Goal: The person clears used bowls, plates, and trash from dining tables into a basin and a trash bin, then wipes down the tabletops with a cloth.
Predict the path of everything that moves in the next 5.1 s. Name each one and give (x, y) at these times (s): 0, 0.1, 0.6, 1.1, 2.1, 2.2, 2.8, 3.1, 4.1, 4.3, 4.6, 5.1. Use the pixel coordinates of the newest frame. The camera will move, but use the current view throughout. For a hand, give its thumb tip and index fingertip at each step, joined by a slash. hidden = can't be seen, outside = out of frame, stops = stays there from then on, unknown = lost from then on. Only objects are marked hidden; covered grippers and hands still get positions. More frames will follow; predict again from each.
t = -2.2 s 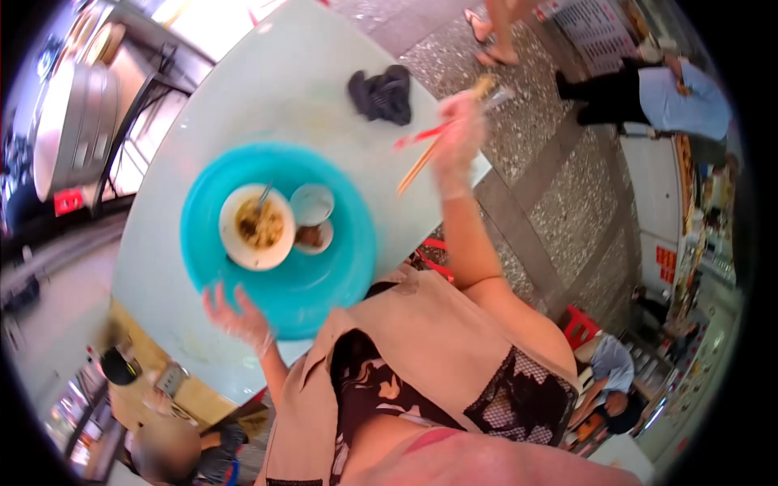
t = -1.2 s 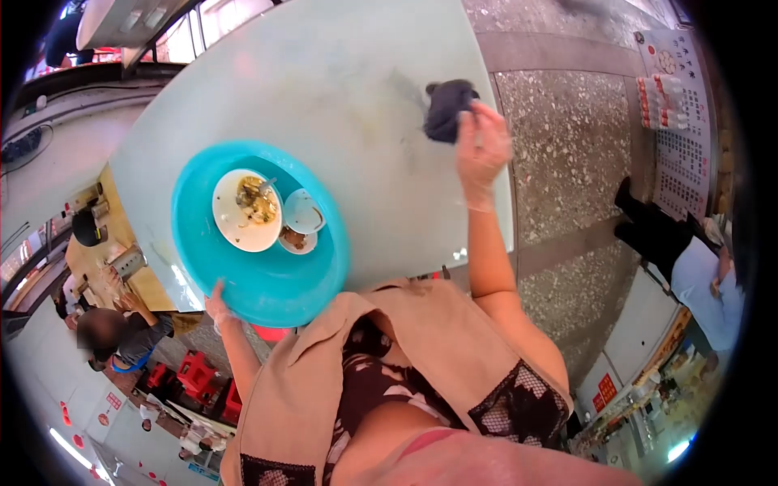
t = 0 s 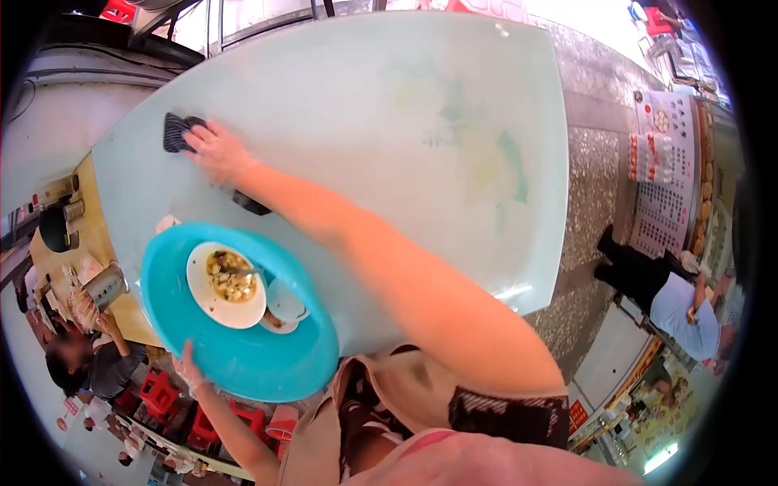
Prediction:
turquoise plastic basin: (238, 312) (237, 313) (241, 313) (238, 314) (205, 319) (197, 321) (186, 328) (188, 325) (293, 332) (383, 277) (426, 285) (439, 280)
dark striped cloth: (207, 156) (220, 119) (377, 46) (456, 85) (534, 282) (538, 236) (512, 256) (511, 238) (286, 259) (253, 261) (310, 229) (210, 314)
pink and white tissue pack: (168, 224) (168, 224) (168, 224) (168, 224) (168, 224) (168, 224) (168, 224) (168, 224) (168, 224) (168, 224) (168, 224) (111, 282)
left hand: (187, 342)/(179, 335) (186, 342)/(180, 337) (186, 341)/(180, 337) (187, 339)/(182, 334) (167, 341)/(165, 334) (164, 346)/(162, 339) (171, 365)/(170, 356) (183, 371)/(181, 356) (225, 378)/(227, 365) (290, 348)/(290, 341) (312, 350)/(304, 333) (123, 308)/(119, 304)
right hand: (203, 153)/(196, 142) (227, 99)/(224, 92) (348, 54)/(354, 53) (466, 51)/(471, 46) (521, 290)/(532, 278) (522, 248)/(530, 235) (507, 276)/(520, 262) (503, 255)/(511, 245) (329, 347)/(332, 334) (260, 351)/(256, 339) (282, 300)/(290, 288) (194, 342)/(186, 335)

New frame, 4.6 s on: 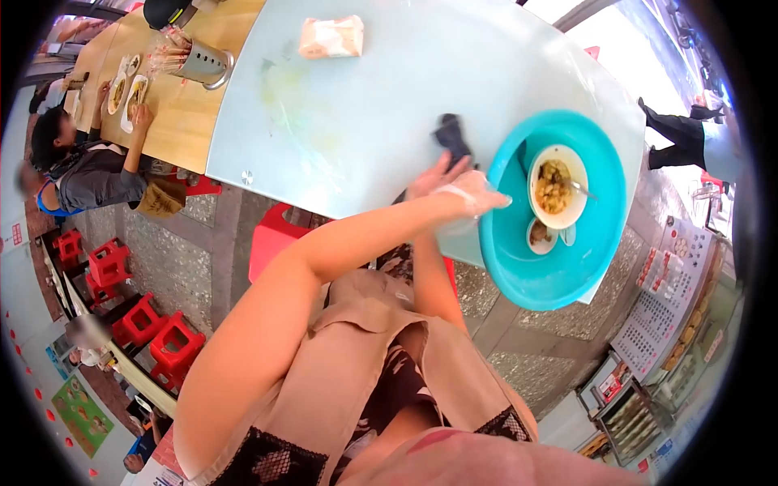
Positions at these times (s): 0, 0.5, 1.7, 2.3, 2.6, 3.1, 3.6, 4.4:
dark striped cloth: (450, 141) (258, 160) (480, 13) (224, 103) (279, 149) (419, 38) (240, 168) (457, 31)
pink and white tissue pack: (331, 38) (231, 47) (193, 169) (191, 166) (183, 201) (214, 251) (197, 268) (221, 230)
left hand: (495, 190)/(477, 182) (242, 66)/(236, 62) (215, 160)/(213, 160) (202, 161)/(199, 159) (195, 197)/(199, 198) (227, 251)/(225, 251) (212, 268)/(211, 263) (236, 236)/(233, 236)
right hand: (444, 158)/(463, 149) (273, 166)/(267, 154) outside (237, 126)/(227, 115) (299, 178)/(292, 160) (412, 39)/(415, 29) (258, 189)/(251, 172) (436, 12)/(447, 13)

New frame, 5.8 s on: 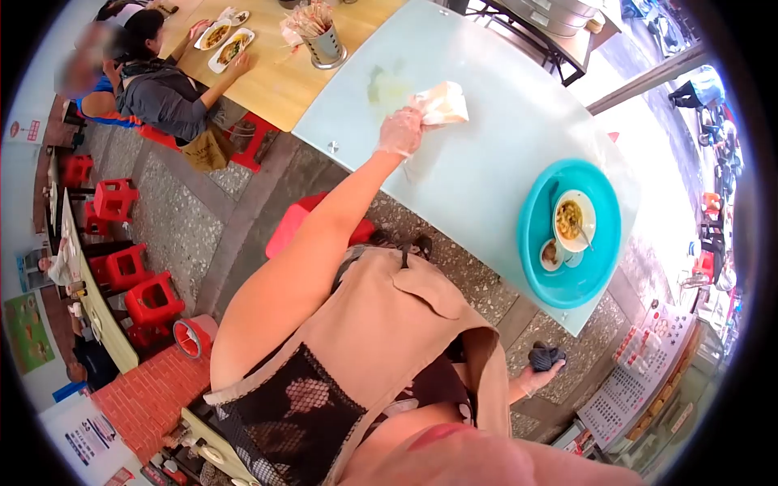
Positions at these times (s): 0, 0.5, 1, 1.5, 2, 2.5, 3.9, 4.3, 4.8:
turquoise plastic basin: (569, 233) (568, 233) (570, 229) (569, 136) (511, 94) (453, 126) (217, 432) (217, 419) (226, 449)
dark striped cloth: (545, 357) (532, 299) (552, 307) (518, 240) (515, 214) (573, 201) hidden hidden hidden
pink and white tissue pack: (440, 104) (447, 125) (447, 125) (447, 125) (447, 125) (447, 125) (447, 125) (447, 125) hidden
red and clear chopstick wrapper: hidden hidden hidden (303, 57) (353, 117) (337, 173) hidden (232, 471) (244, 463)
left hand: (423, 126)/(419, 116) (422, 157)/(415, 123) (338, 139)/(327, 124) (313, 66)/(307, 62) (351, 121)/(355, 108) (358, 164)/(365, 151) (233, 463)/(240, 454) (230, 465)/(236, 456) (244, 470)/(250, 459)
right hand: (557, 355)/(556, 350) (562, 293)/(555, 287) (566, 302)/(559, 295) (564, 235)/(564, 224) (554, 179)/(548, 168) (564, 165)/(552, 150) (228, 392)/(229, 384) (228, 391)/(231, 381) (223, 402)/(219, 390)

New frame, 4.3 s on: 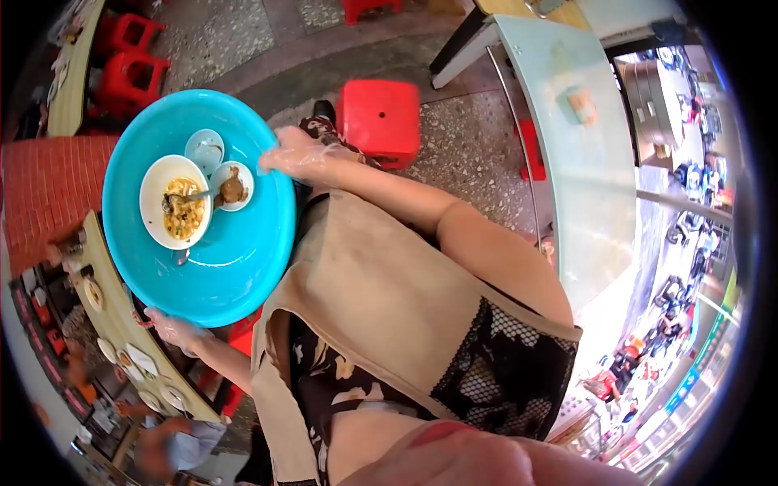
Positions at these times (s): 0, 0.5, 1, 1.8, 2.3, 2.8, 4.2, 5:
turquoise plastic basin: (199, 208) (195, 224) (212, 199) (218, 145) (222, 148) (191, 181) (214, 163) (214, 163)
red and clear chopstick wrapper: (145, 322) (166, 314) (187, 306) (220, 227) hidden hidden hidden hidden
pair of wooden chopsticks: hidden hidden (117, 403) (117, 403) (169, 272) (244, 377) (277, 407) (260, 370)
red and clear chopstick wrapper: hidden hidden (229, 297) (229, 297) (229, 297) (229, 297) (304, 319) (302, 336)
white bowl with dark sauce: hidden hidden (230, 336) (230, 336) (230, 336) (230, 336) (230, 336) (209, 273)
metal spoon: hidden hidden (240, 346) (240, 346) (240, 346) (240, 346) (240, 346) (221, 286)
left hand: (148, 309)/(160, 299) (158, 327)/(174, 312) (197, 306)/(193, 295) (218, 227)/(215, 222) (193, 260)/(192, 264) (261, 346)/(267, 345) (293, 322)/(288, 317) (287, 334)/(287, 327)
right hand: (263, 165)/(266, 159) (246, 177)/(243, 159) (254, 130)/(246, 131) (258, 94)/(248, 95) (262, 110)/(259, 107) (257, 205)/(256, 196) (298, 323)/(301, 324) (221, 237)/(232, 240)

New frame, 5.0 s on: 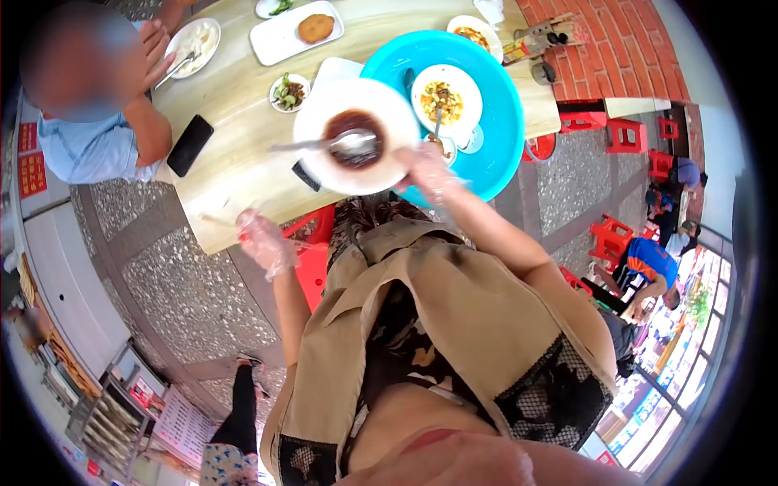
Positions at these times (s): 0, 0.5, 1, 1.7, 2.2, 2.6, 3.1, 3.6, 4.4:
turquoise plastic basin: (445, 117) (445, 117) (445, 117) (445, 117) (445, 117) (457, 129) (443, 132) stops
pair of wooden chopsticks: (222, 222) (439, 59) (451, 72) (557, 141) (575, 157) (592, 129) hidden hidden hidden
red and clear chopstick wrapper: (244, 236) (406, 121) (391, 106) (540, 140) (578, 155) hidden hidden hidden hidden
white bowl with dark sauce: (355, 136) (456, 105) (472, 100) (459, 109) (459, 109) (459, 109) (459, 109) (459, 109) hidden
metal spoon: (326, 143) (440, 102) (423, 93) (409, 128) stops
white bowl of orange soup with spoon: (474, 39) (474, 39) (474, 39) (474, 39) (474, 39) (474, 39) (479, 34) (499, 11) (459, 111)
left hand: (245, 218)/(252, 215) (426, 78)/(412, 78) (399, 102)/(397, 94) (562, 147)/(560, 140) (596, 166)/(599, 160) (552, 147)/(552, 133) (462, 152)/(455, 130) (411, 149)/(405, 130) (320, 96)/(275, 99)
right hand: (394, 153)/(385, 163) (470, 126)/(463, 133) (487, 120)/(481, 130) (577, 145)/(557, 132) (575, 149)/(570, 149) (565, 114)/(560, 117) (486, 57)/(479, 59) (518, 28)/(510, 31) (495, 106)/(500, 106)

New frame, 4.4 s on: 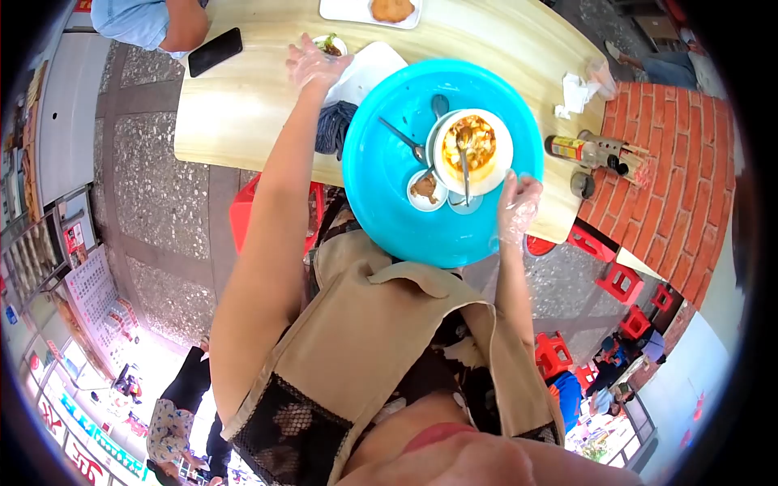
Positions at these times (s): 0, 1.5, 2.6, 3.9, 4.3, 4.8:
dark striped cloth: (334, 128) (364, 94) hidden hidden (345, 121) (345, 121)
white rectangular plate: (366, 72) (413, 100) (405, 152) stops
small white cucumber dish: (328, 50) (320, 51) (555, 240) (566, 267) (462, 106) (467, 108)
green cucumber piece: hidden (342, 72) (342, 72) (342, 72) (342, 72) (429, 179)
left hand: (346, 57)/(303, 37) (336, 119)/(341, 104) (553, 237)/(560, 217) (502, 282)/(516, 275) (314, 109)/(315, 91) (337, 78)/(341, 71)
right hand: (507, 172)/(513, 175) (453, 48)/(448, 36) (565, 256)/(563, 246) (571, 269)/(574, 257) (484, 117)/(478, 98) (468, 184)/(476, 173)

